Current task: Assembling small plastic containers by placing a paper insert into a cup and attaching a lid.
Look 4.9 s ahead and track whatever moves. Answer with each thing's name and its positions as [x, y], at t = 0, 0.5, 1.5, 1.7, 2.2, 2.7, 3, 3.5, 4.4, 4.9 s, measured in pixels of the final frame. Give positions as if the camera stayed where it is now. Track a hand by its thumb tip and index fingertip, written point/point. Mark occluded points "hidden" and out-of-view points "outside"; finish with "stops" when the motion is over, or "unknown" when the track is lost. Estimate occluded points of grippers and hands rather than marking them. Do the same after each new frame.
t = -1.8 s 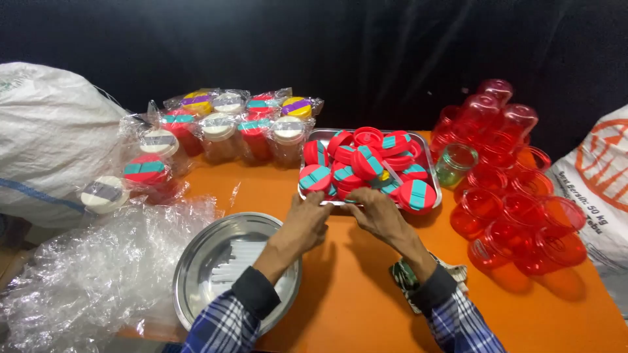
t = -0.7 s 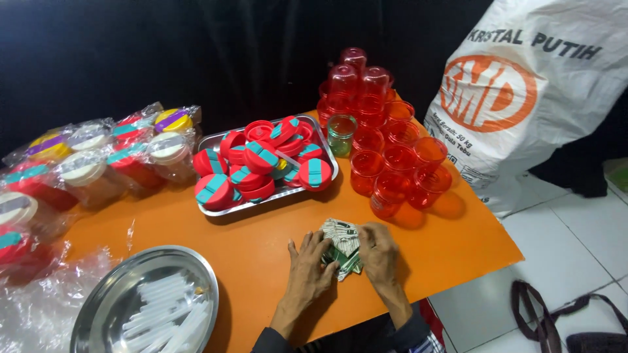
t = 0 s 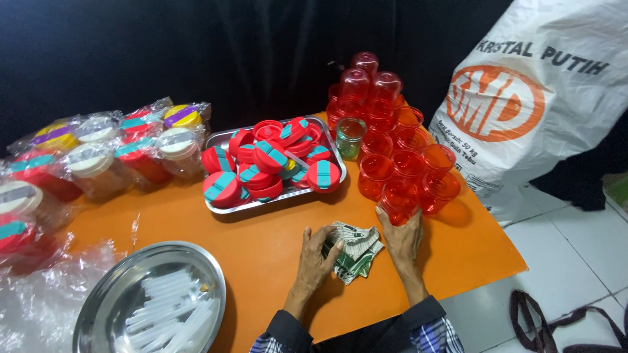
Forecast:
green and white patterned cloth: [354, 251] [308, 284] [312, 249] [332, 221] [289, 223] [283, 237] hidden hidden hidden hidden
translucent red plastic cup: [398, 200] [304, 233] [266, 234] [282, 234] [280, 235] [271, 235] [267, 238] [262, 241] [274, 244] [277, 242]
left hand: [341, 243]/[337, 230] [318, 249]/[288, 217] [256, 238]/[258, 226] [274, 240]/[275, 224] [287, 238]/[262, 219] [246, 229]/[251, 227] [232, 231]/[244, 241] [233, 229]/[240, 230] [243, 230]/[256, 224] [254, 228]/[257, 224]
right hand: [379, 210]/[410, 194] [300, 251]/[315, 217] [322, 254]/[318, 250] [344, 225]/[343, 221] [285, 241]/[287, 223] [294, 261]/[276, 243] [301, 256]/[277, 245] [271, 275]/[249, 257] [262, 284]/[259, 249] [268, 282]/[261, 240]

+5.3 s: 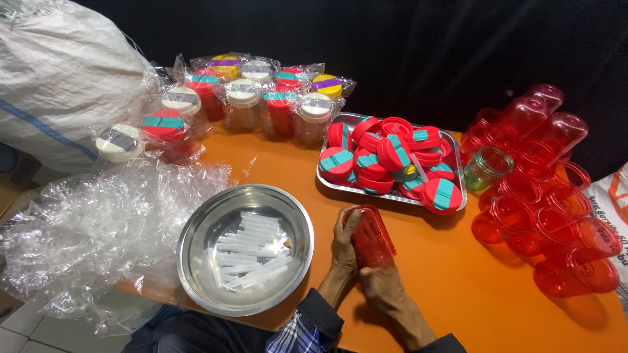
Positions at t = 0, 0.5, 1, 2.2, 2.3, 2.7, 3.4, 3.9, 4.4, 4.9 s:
green and white patterned cloth: hidden hidden hidden [362, 262] [360, 257] [429, 237] [375, 202] [377, 199] [384, 202] [388, 198]
translucent red plastic cup: [371, 237] [370, 235] [371, 234] [369, 224] [362, 223] [362, 222] [361, 222] [359, 216] [366, 215] [367, 215]
left hand: [361, 209]/[363, 208] [354, 209]/[355, 211] [350, 208]/[363, 211] [365, 205]/[361, 210] [356, 204]/[355, 210] [355, 202]/[354, 200] [356, 196]/[362, 203] [353, 198]/[358, 197] [363, 200]/[367, 196] [368, 201]/[370, 193]
right hand: [367, 266]/[359, 225] [359, 260]/[349, 229] [380, 331]/[370, 307] [339, 274]/[349, 237] [347, 268]/[348, 261] [448, 251]/[440, 246] [384, 231]/[377, 206] [373, 240]/[375, 203] [383, 234]/[385, 201] [386, 230]/[390, 200]

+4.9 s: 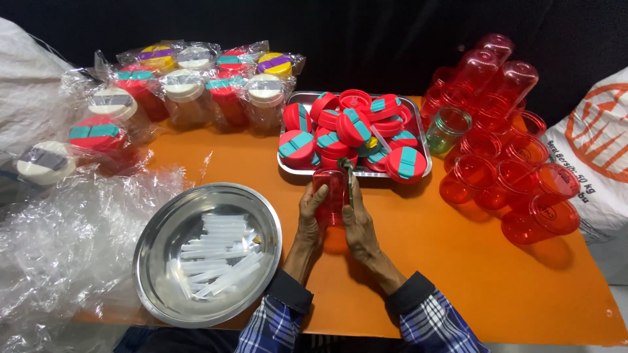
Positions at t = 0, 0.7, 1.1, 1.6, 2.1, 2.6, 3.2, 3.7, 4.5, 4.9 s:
green and white patterned cloth: [347, 176] [334, 186] [351, 178] [353, 178] [343, 181] [356, 172] [344, 223] [336, 226] [306, 211] [306, 211]
translucent red plastic cup: [329, 197] [318, 192] [332, 192] [334, 193] [326, 201] [345, 201] [330, 193] [316, 186] [347, 190] [376, 191]
left hand: [327, 183]/[329, 174] [316, 178]/[313, 175] [330, 181]/[325, 174] [322, 185]/[330, 168] [328, 185]/[335, 173] [328, 191]/[341, 187] [313, 182]/[324, 178] [298, 179]/[310, 172] [326, 180]/[340, 175] [333, 192]/[353, 190]
right hand: [348, 210]/[351, 177] [331, 229]/[335, 187] [351, 208]/[353, 178] [346, 205]/[355, 169] [327, 222]/[334, 183] [377, 184]/[354, 171] [361, 187]/[332, 210] [349, 197]/[341, 229] [337, 205]/[373, 170] [358, 205]/[400, 174]

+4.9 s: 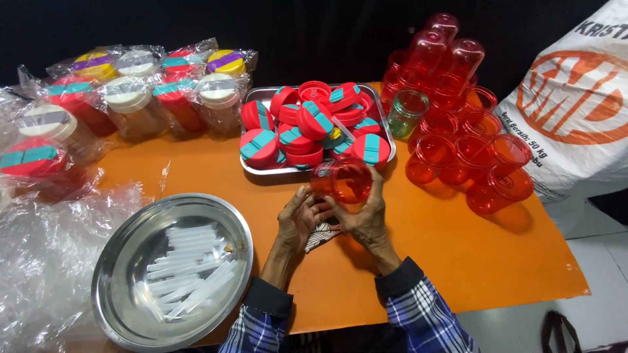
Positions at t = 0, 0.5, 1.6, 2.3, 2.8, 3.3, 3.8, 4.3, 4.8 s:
green and white patterned cloth: [322, 235] [322, 235] [322, 235] [322, 235] [322, 235] [322, 235] [322, 235] [307, 218] [310, 224]
translucent red plastic cup: [341, 182] [406, 182] stops
red lid with teal stripe: [371, 150] [371, 150] [371, 150] [367, 148] [360, 144] [299, 183] [286, 194] [277, 202] [281, 203]
left hand: [299, 189]/[321, 184] [299, 194]/[324, 187] [310, 192]/[307, 186] [329, 209]/[326, 193] [323, 202]/[322, 190] [285, 191]/[279, 169] [264, 184]/[280, 179] [254, 183]/[273, 183] [257, 184]/[276, 183]
right hand: [325, 199]/[363, 163] [385, 187]/[431, 165] [394, 187]/[445, 176] [363, 174]/[361, 135] [358, 165]/[354, 135] [296, 194]/[289, 166] [301, 170]/[290, 186] [303, 220]/[308, 198] [311, 231]/[310, 231]

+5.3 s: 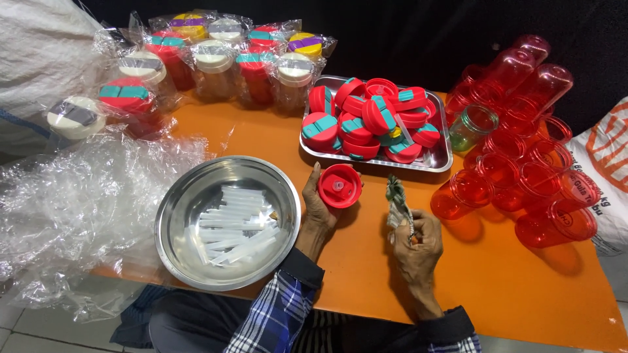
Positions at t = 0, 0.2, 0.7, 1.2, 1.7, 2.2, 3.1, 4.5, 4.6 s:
green and white patterned cloth: [399, 209] [358, 189] [345, 185] [342, 189] [337, 178] [352, 188] [355, 178] [376, 175] [382, 177]
left hand: [319, 165]/[347, 166] [330, 169]/[346, 173] [323, 170]/[341, 169] [332, 172]/[349, 177] [315, 169]/[328, 167] [321, 168]/[343, 169] [333, 170]/[349, 169] [341, 165]/[358, 168] [327, 168]/[350, 172]
right hand: [407, 224]/[409, 230] [367, 209]/[369, 213] [338, 210]/[348, 201] [340, 209]/[347, 181] [334, 238]/[340, 195] [351, 213]/[353, 172] [371, 195]/[361, 180] [367, 187]/[363, 202] [376, 181]/[368, 197]

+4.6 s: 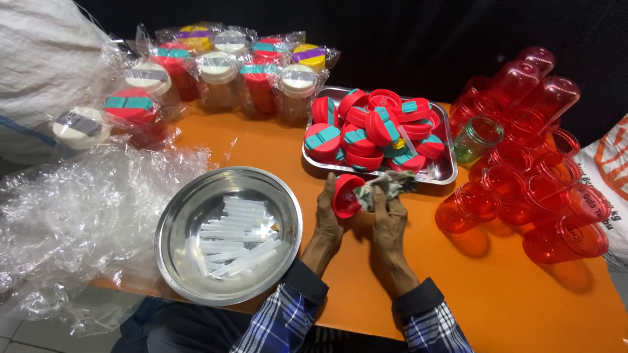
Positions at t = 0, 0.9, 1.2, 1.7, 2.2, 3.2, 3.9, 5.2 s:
green and white patterned cloth: [385, 188] [354, 195] [357, 196] [368, 179] [340, 193] [358, 186] [372, 179] [377, 181]
red lid with teal stripe: [346, 196] [349, 191] [349, 190] [352, 193] [349, 195] [344, 198] [352, 197] [362, 195]
left hand: [329, 178]/[352, 182] [343, 180]/[353, 179] [332, 178]/[348, 183] [336, 175]/[351, 181] [344, 189]/[363, 189] [326, 177]/[352, 179] [332, 176]/[349, 179] [350, 178]/[363, 172]
right hand: [378, 192]/[371, 208] [368, 198]/[367, 184] [366, 200]/[367, 192] [372, 192]/[372, 188] [339, 208]/[345, 188] [367, 194]/[362, 182] [379, 190]/[365, 183] [384, 190]/[371, 176]

